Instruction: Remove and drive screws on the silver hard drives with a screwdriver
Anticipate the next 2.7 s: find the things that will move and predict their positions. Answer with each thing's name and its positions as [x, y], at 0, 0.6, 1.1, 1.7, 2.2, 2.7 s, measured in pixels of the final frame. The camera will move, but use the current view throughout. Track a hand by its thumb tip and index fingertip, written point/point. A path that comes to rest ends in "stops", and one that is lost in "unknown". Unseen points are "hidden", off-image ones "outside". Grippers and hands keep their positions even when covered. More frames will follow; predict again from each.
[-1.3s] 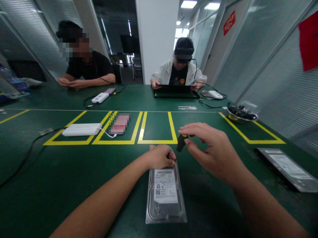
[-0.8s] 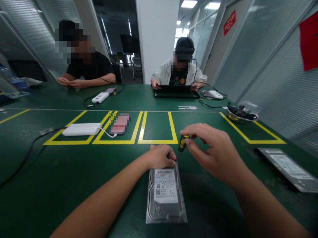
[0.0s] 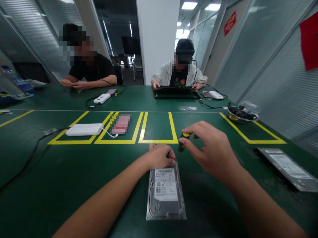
black and yellow screwdriver: [182, 145] [184, 150] [181, 147] [209, 155] [203, 156] [203, 155]
left hand: [174, 163]/[173, 160] [164, 174]/[163, 170] [164, 192]/[170, 188] [164, 191]/[172, 188] [170, 232]/[182, 190] [176, 224]/[183, 187]
right hand: [183, 139]/[183, 134] [182, 140]/[181, 135] [187, 139]/[185, 129] [214, 155]/[219, 154] [208, 161]/[211, 158] [210, 160]/[211, 157]

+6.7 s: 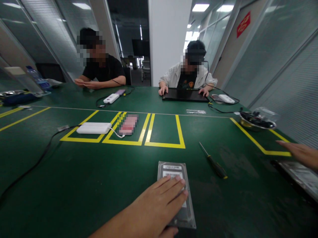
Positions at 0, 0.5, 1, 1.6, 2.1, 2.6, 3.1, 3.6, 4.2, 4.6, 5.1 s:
tiny metal screw: hidden hidden [166, 182] [160, 175] [166, 179] [159, 187] stops
left hand: [181, 234]/[191, 195] outside/[191, 197] [164, 185]/[166, 184] [159, 174]/[159, 178] [164, 180]/[166, 182] [156, 187]/[160, 191] [158, 187]/[162, 191] [158, 188]/[161, 191] [156, 187]/[158, 190] stops
right hand: [286, 143]/[278, 144] [226, 161]/[209, 150] [191, 190]/[172, 183] [177, 203]/[174, 206] [176, 215]/[173, 217] [175, 216]/[171, 216] [176, 216]/[170, 215] [176, 216]/[170, 214] [176, 216]/[168, 212] [176, 216]/[169, 214] [176, 216]/[170, 214]

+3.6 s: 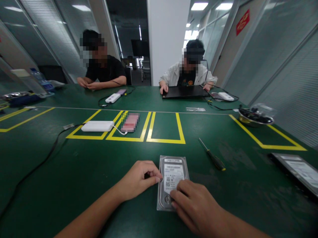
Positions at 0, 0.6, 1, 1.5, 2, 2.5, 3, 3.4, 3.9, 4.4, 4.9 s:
black and yellow screwdriver: [212, 156] [212, 156] [212, 156] [212, 156] [212, 156] [209, 154] [210, 146] [205, 157] [179, 159] [170, 163] [169, 162]
right hand: [177, 203]/[171, 201] [177, 202]/[170, 200] [177, 202]/[171, 201] [177, 202]/[172, 202] [191, 175]/[188, 178] [217, 162]/[216, 157] [216, 148]/[216, 143] [215, 139]/[206, 139] [183, 144]/[179, 143] [175, 153]/[172, 150] [174, 154]/[171, 150]

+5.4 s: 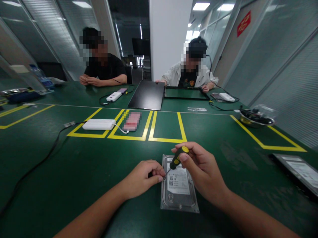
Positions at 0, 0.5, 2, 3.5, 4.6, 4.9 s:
black and yellow screwdriver: [176, 161] [175, 163] [167, 167] [169, 179] [171, 175] [169, 170]
left hand: [162, 179]/[164, 178] [162, 178]/[164, 178] [162, 176]/[163, 177] [162, 166]/[162, 174] [160, 176]/[162, 177] [160, 180]/[161, 178]
right hand: [180, 154]/[176, 149] [178, 157]/[174, 151] [169, 166]/[164, 160] [164, 175]/[161, 169] [172, 166]/[166, 159] [173, 163]/[167, 157]

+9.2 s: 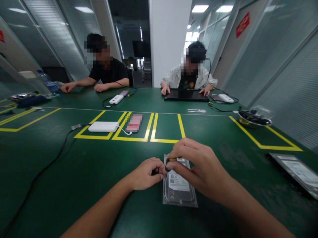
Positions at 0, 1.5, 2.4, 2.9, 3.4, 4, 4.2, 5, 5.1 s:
right hand: [170, 163]/[170, 163] [170, 164]/[171, 161] [170, 164]/[167, 158] [171, 164]/[167, 157] [171, 162]/[168, 157] [172, 162]/[164, 155] [170, 162]/[166, 157] [170, 162]/[165, 157] [171, 161]/[164, 155]

